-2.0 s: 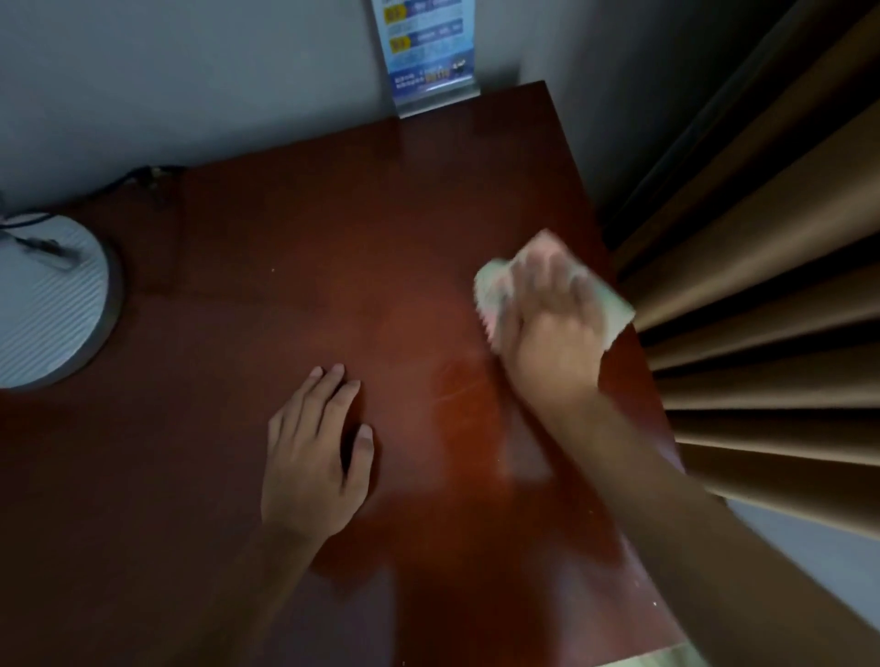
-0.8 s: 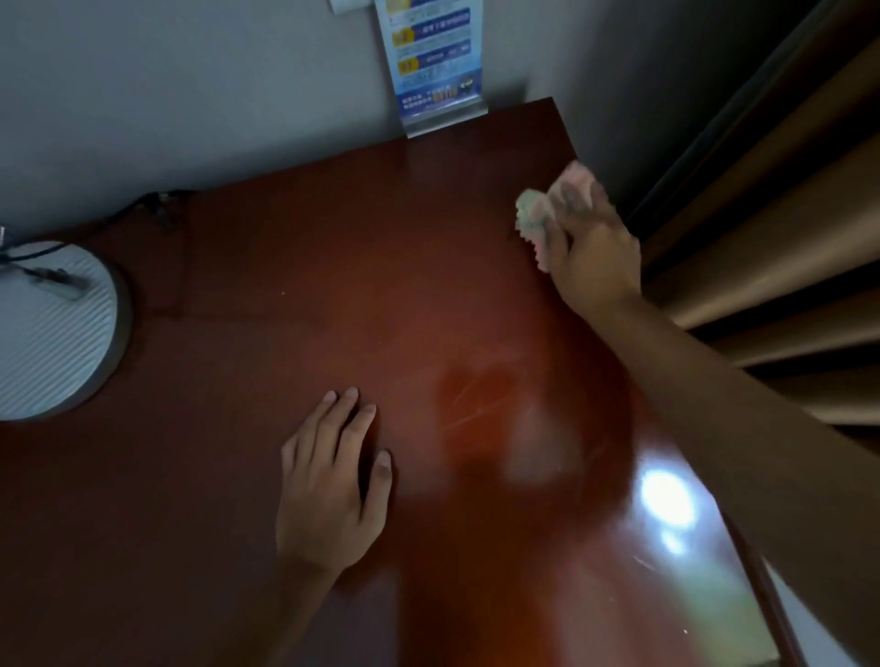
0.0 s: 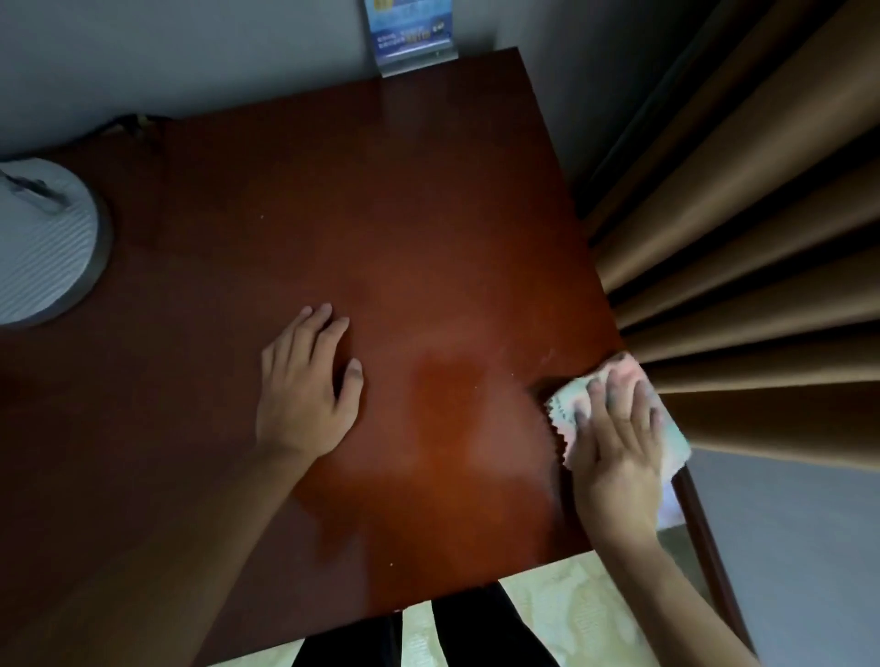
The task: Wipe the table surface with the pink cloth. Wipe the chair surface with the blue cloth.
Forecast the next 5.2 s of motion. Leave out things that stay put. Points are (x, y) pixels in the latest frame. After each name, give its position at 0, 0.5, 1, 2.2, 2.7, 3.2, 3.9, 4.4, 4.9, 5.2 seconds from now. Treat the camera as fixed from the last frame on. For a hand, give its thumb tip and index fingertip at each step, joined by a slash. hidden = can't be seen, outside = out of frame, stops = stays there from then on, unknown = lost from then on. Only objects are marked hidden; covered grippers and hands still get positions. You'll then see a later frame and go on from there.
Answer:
pink and pale green cloth: (617, 415) (458, 459) (188, 402) outside outside outside outside outside outside outside
left hand: (352, 361)/(338, 324) (306, 442)/(302, 398) outside outside outside outside outside outside outside outside
right hand: (589, 416)/(603, 385) (413, 472)/(421, 429) (113, 430)/(127, 390) outside outside outside outside outside outside outside

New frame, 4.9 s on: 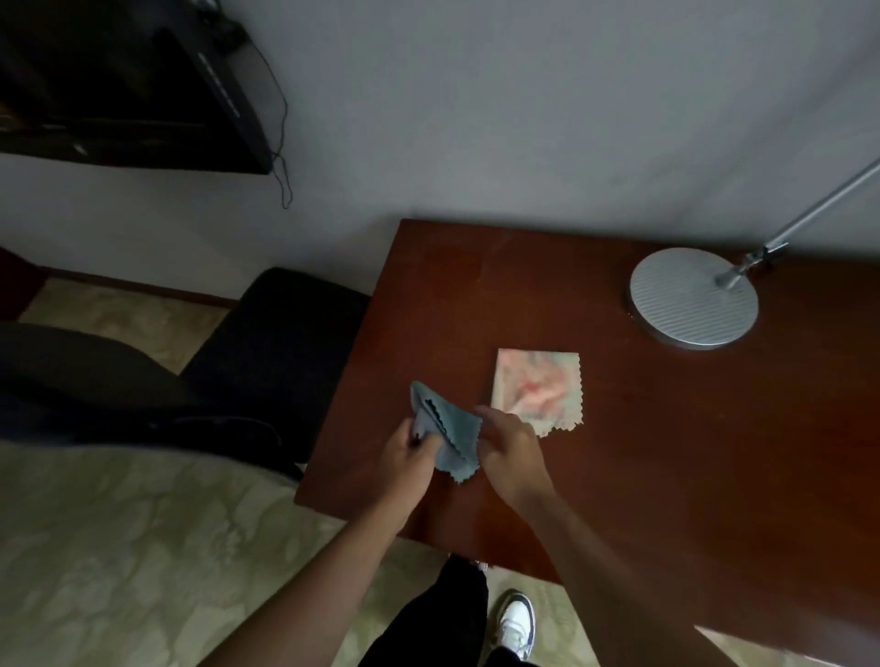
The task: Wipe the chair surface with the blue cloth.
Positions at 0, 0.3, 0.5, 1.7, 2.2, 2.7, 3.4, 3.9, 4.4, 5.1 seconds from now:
blue cloth: (447, 430) (396, 475) (299, 516) outside outside outside (131, 392) (94, 402) outside (71, 331)
left hand: (435, 440)/(438, 434) (373, 503)/(385, 498) (225, 577)/(253, 554) outside outside outside outside outside outside (64, 353)/(96, 353)
right hand: (486, 446)/(473, 414) (403, 476)/(376, 483) (320, 487)/(268, 495) outside outside outside (39, 378)/(70, 375) outside/(36, 370) outside (21, 355)/(19, 335)

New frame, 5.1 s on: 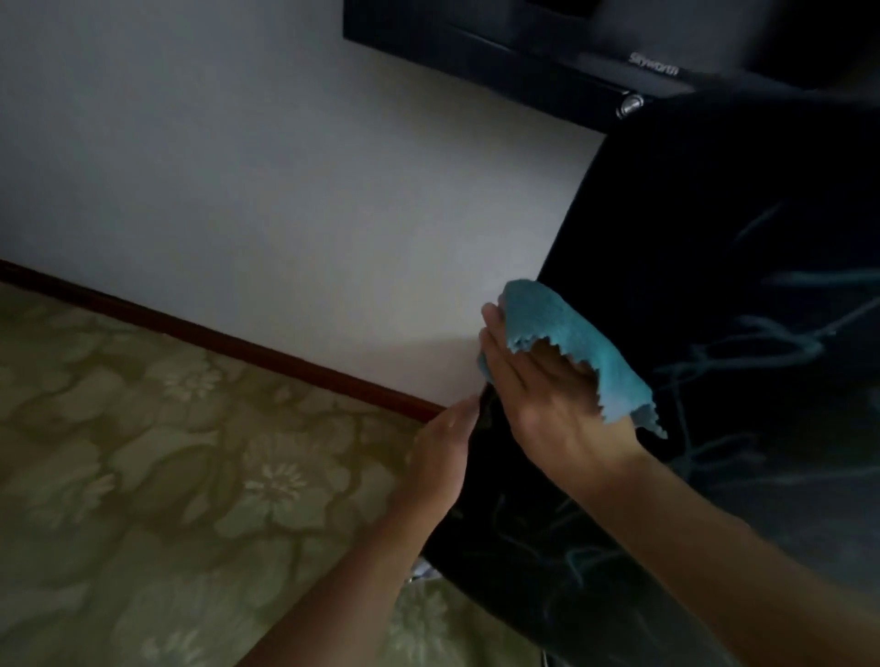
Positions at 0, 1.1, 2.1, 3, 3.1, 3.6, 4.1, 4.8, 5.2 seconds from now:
blue cloth: (571, 351) (574, 450) (530, 461) (501, 562) (511, 551) (573, 489) outside (697, 376) outside
left hand: (479, 390)/(502, 403) (495, 477)/(482, 510) (470, 461)/(474, 466) (463, 464)/(463, 451) (463, 465)/(462, 453) (477, 431)/(479, 409) (667, 388)/(626, 256) (615, 381)/(623, 267) (658, 388)/(706, 274)
right hand: (529, 373)/(498, 331) (545, 472)/(512, 424) (511, 472)/(501, 434) (487, 579)/(468, 541) (494, 566)/(479, 529) (550, 504)/(532, 464) (809, 309)/(793, 224) (656, 408)/(630, 351) outside

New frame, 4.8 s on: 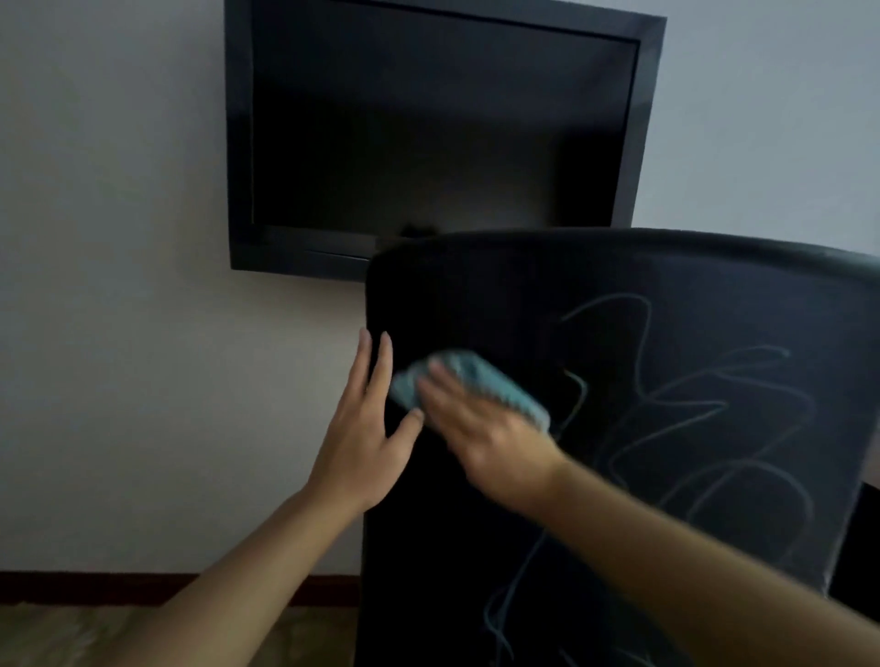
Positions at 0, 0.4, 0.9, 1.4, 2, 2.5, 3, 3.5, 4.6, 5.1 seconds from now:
blue cloth: (470, 389) (502, 246) (597, 376) (578, 409) (568, 476) (522, 562) (553, 441) (549, 533) outside outside
left hand: (425, 408)/(391, 331) (440, 397)/(422, 320) (509, 409)/(486, 338) (498, 412)/(489, 351) (485, 439)/(488, 383) (463, 496)/(466, 437) (452, 512)/(454, 463) (439, 554)/(431, 500) (432, 618)/(438, 563) (469, 639)/(490, 588)
right hand: (453, 416)/(431, 389) (487, 282)/(461, 243) (570, 392)/(543, 368) (559, 427)/(531, 400) (557, 493)/(528, 463) (504, 584)/(482, 554) (540, 455)/(518, 426) (542, 555)/(513, 518) outside outside

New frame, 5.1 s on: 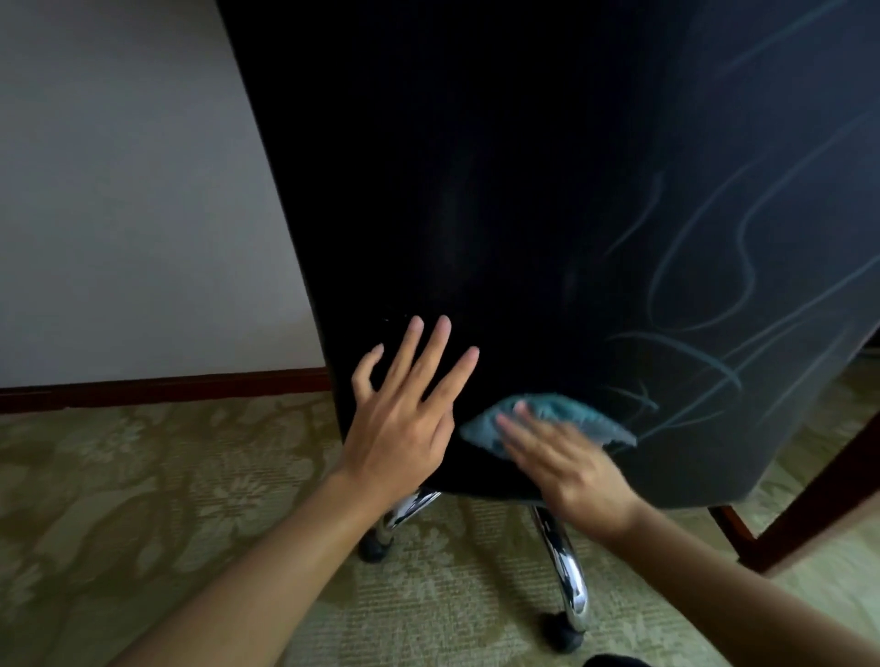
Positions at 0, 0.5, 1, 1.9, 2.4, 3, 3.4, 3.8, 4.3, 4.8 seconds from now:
blue cloth: (547, 425) (667, 241) (733, 106) (764, 32) (725, 138) outside outside outside outside outside
left hand: (446, 393)/(466, 342) (521, 288)/(549, 223) (517, 316)/(539, 235) (594, 74)/outside (595, 67)/outside (716, 14)/outside (751, 7)/outside outside (827, 20)/outside (690, 104)/(794, 20)
right hand: (525, 451)/(504, 424) (630, 271)/(611, 228) (701, 142)/(674, 88) (727, 84)/(694, 14) (680, 186)/(652, 127) (823, 180)/(807, 116) outside outside outside outside

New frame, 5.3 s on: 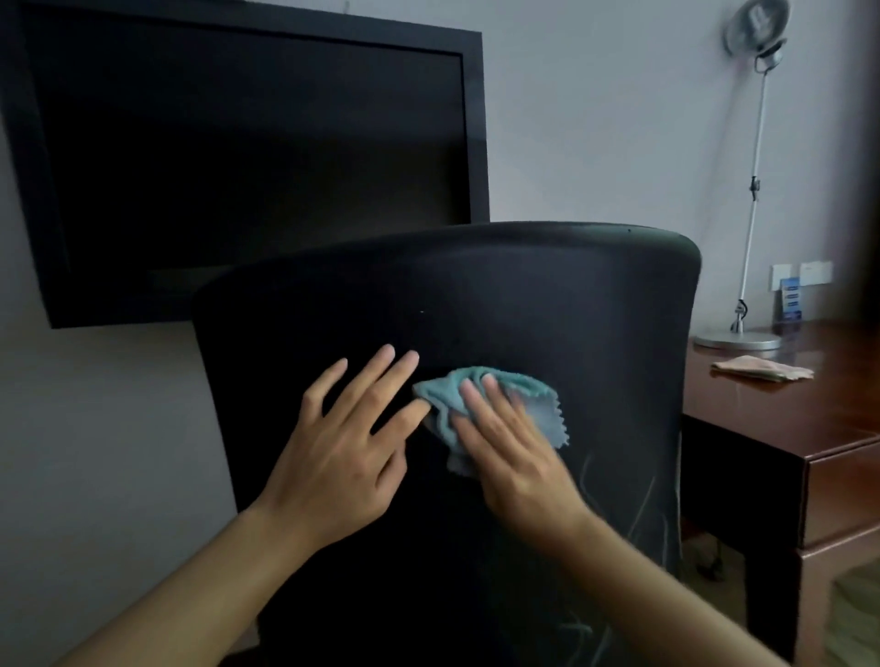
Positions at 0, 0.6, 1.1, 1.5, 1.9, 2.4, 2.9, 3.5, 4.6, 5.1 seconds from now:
blue cloth: (491, 413) (429, 424) (338, 499) (295, 435) outside (446, 663) (597, 459) (577, 439) (661, 431) (635, 590)
left hand: (394, 439)/(420, 397) (343, 465)/(356, 420) (244, 524)/(251, 484) (166, 602)/(180, 561) outside (325, 648)/(340, 625) (537, 462)/(530, 462) (523, 444)/(506, 462) (588, 497)/(573, 504) (585, 507)/(569, 515)
right hand: (472, 440)/(458, 404) (411, 444)/(390, 411) (327, 533)/(298, 508) (283, 472)/(251, 444) outside outside (573, 484)/(564, 443) (553, 462)/(545, 423) (641, 442)/(660, 408) (616, 596)/(646, 574)

